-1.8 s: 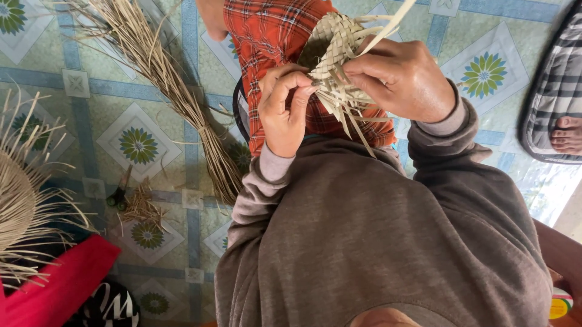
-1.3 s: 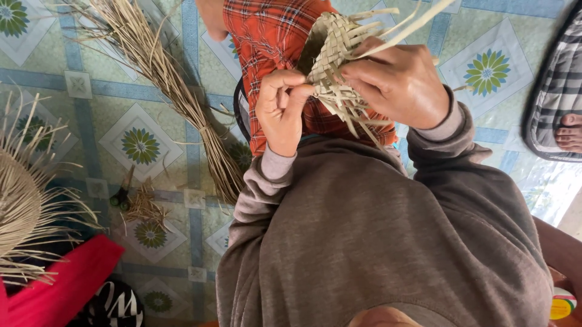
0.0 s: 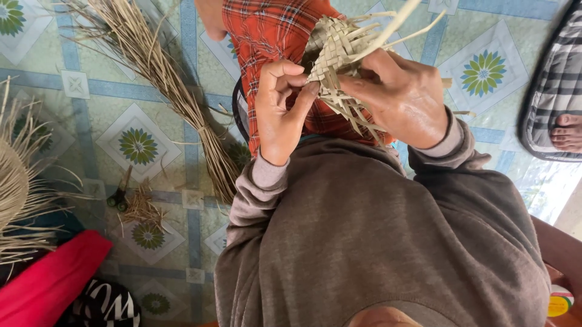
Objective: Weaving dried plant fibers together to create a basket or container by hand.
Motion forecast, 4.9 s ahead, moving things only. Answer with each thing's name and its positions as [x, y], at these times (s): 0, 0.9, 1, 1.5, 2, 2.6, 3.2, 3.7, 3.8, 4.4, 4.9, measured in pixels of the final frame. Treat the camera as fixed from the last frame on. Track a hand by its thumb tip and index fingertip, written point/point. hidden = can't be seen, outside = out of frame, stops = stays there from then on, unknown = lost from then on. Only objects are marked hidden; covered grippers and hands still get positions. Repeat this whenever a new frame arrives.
small partly woven straw basket: [338, 59] [340, 56] [340, 56] [341, 59] [342, 58] [342, 60] [344, 44] [351, 55] [348, 55] [339, 53] [338, 52]
left hand: [317, 91]/[298, 71] [325, 98]/[304, 69] [324, 98]/[304, 69] [322, 96]/[302, 71] [319, 77]/[320, 77] [313, 77]/[317, 71] [315, 80]/[313, 65] [311, 75]/[309, 61] [313, 76]/[311, 61] [325, 94]/[317, 56] [325, 91]/[314, 59]
right hand: [358, 81]/[342, 77] [366, 79]/[345, 76] [367, 80]/[346, 77] [371, 75]/[354, 74] [369, 79]/[351, 75] [373, 77]/[355, 76] [382, 65]/[362, 63] [370, 65]/[381, 40] [344, 88]/[358, 68] [348, 68]/[360, 62] [350, 70]/[359, 64]

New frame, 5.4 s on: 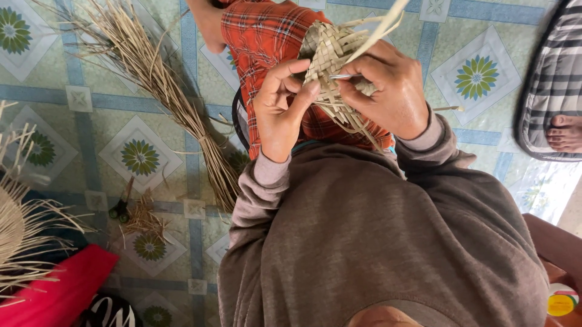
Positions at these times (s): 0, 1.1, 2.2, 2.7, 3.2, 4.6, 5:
small partly woven straw basket: [335, 62] [333, 63] [330, 53] [330, 45] [326, 46] [332, 47] [333, 48]
thin metal weaving tool: [342, 76] [344, 77] [338, 65] [334, 61] [328, 63] [337, 64] [336, 64]
left hand: [318, 88]/[305, 60] [310, 91]/[307, 65] [302, 79]/[299, 59] [300, 70]/[311, 54] [304, 81]/[306, 55] [316, 88]/[310, 60] [298, 80]/[305, 64]
right hand: [344, 80]/[353, 77] [347, 83]/[350, 77] [333, 65]/[339, 62] [333, 64]/[343, 62] [329, 64]/[337, 64] [342, 68]/[346, 62] [343, 69]/[348, 62]

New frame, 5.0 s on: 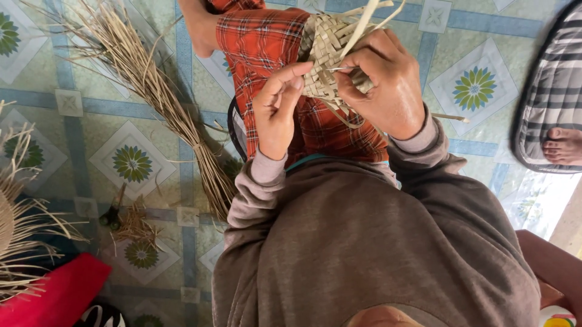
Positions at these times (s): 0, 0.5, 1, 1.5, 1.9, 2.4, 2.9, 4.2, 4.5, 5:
small partly woven straw basket: [333, 53] [334, 54] [337, 59] [306, 51] [269, 41] [278, 53] [175, 58] [273, 96] [303, 105] [297, 106]
thin metal weaving tool: [336, 68] [343, 72] [348, 73] hidden hidden hidden hidden hidden hidden [300, 113]
left hand: [299, 83]/[305, 67] [315, 90]/[313, 76] [305, 88]/[307, 75] [267, 95]/[239, 73] [246, 97]/[244, 98] [221, 110]/[219, 99] [204, 127]/[208, 110] [233, 144]/[216, 128] [262, 134]/[272, 129] [281, 129]/[280, 111]
right hand: [342, 73]/[348, 67] [344, 77]/[352, 73] [347, 77]/[354, 72] [406, 41]/[415, 7] [354, 66]/[347, 47] [400, 68]/[404, 49] outside [435, 61]/[444, 42] [414, 100]/[418, 100] [317, 114]/[307, 108]

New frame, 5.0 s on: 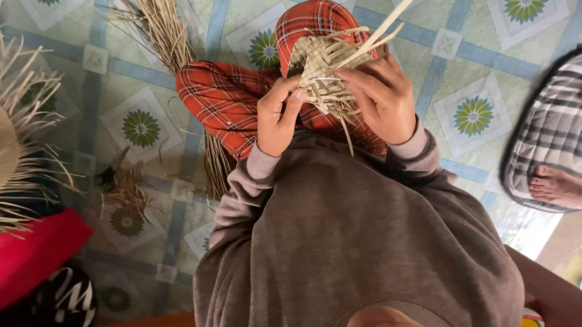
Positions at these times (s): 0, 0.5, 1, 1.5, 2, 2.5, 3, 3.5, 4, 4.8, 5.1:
small partly woven straw basket: [326, 71] [330, 76] [330, 79] [338, 80] [338, 77] [338, 78] [338, 78] [334, 80] [333, 75] [337, 66] [337, 70]
thin metal weaving tool: [327, 78] [330, 78] [333, 80] [336, 81] [338, 82] [337, 84] [336, 84] [329, 84] hidden hidden hidden
left hand: [304, 94]/[305, 76] [323, 98]/[312, 85] [308, 83]/[314, 90] [318, 83]/[321, 90] [311, 101]/[309, 73] [311, 99]/[310, 77] [312, 98]/[309, 78] [318, 105]/[315, 96] [316, 88]/[319, 85] [316, 68]/[323, 64] [311, 72]/[316, 69]
right hand: [344, 83]/[338, 72] [344, 82]/[341, 72] [361, 85]/[348, 86] [359, 80]/[344, 84] [358, 79]/[350, 80] [357, 79]/[348, 80] [358, 77]/[348, 83] [353, 79]/[345, 80] [357, 74]/[344, 75] [353, 70]/[340, 70] [353, 69]/[338, 70]

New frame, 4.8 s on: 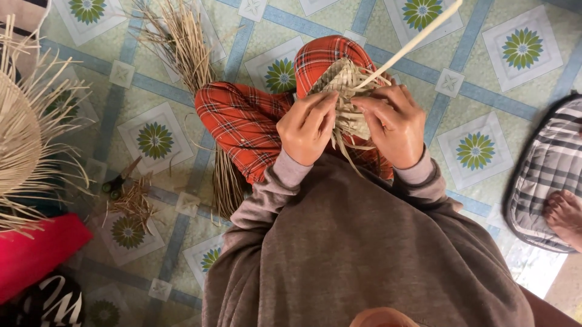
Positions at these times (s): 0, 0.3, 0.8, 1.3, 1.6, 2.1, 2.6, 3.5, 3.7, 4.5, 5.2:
small partly woven straw basket: [349, 95] [349, 99] [348, 97] [348, 102] [351, 106] stops
thin metal weaving tool: hidden hidden [342, 100] [340, 107] [343, 109] [343, 111] [346, 112] hidden hidden hidden hidden
left hand: [330, 96]/[338, 93] [324, 99]/[330, 97] [323, 113]/[319, 102] [323, 113]/[322, 110] [327, 117]/[326, 111] [322, 121]/[322, 112] [329, 125]/[322, 103] [332, 124]/[323, 101] [332, 126]/[325, 98] [330, 126]/[329, 105] [341, 125]/[333, 103]
right hand: [364, 100]/[352, 100] [363, 100]/[350, 99] [358, 105]/[353, 101] [358, 109]/[356, 105] [359, 113]/[357, 109] [364, 114]/[359, 109] [366, 113]/[358, 111] [370, 113]/[358, 113] [371, 117]/[356, 112] [368, 116]/[357, 113] [361, 118]/[354, 114]

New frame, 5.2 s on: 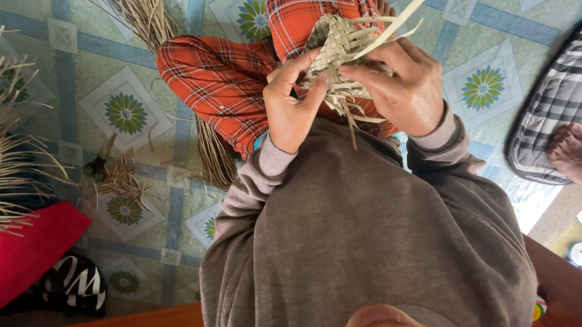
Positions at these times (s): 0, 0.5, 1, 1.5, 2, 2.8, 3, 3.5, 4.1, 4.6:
small partly woven straw basket: [344, 58] [347, 59] [345, 59] [347, 58] [348, 58] [347, 59] [346, 59] [351, 60] [338, 49] outside
thin metal weaving tool: hidden hidden hidden hidden hidden hidden hidden [381, 40] [331, 89] hidden
left hand: [330, 81]/[318, 52] [319, 83]/[315, 53] [323, 81]/[315, 52] [320, 79]/[317, 54] [318, 78]/[316, 52] [326, 89]/[316, 54] [322, 84]/[316, 55] [314, 82]/[305, 55] [315, 77]/[310, 54] [282, 51]/[280, 45]
right hand: [353, 70]/[345, 66] [359, 68]/[349, 65] [361, 71]/[347, 63] [363, 70]/[346, 63] [374, 65]/[354, 63] [366, 68]/[350, 67] [361, 68]/[348, 67] [400, 45]/[397, 35] [334, 72]/[335, 70] [404, 98]/[404, 81]

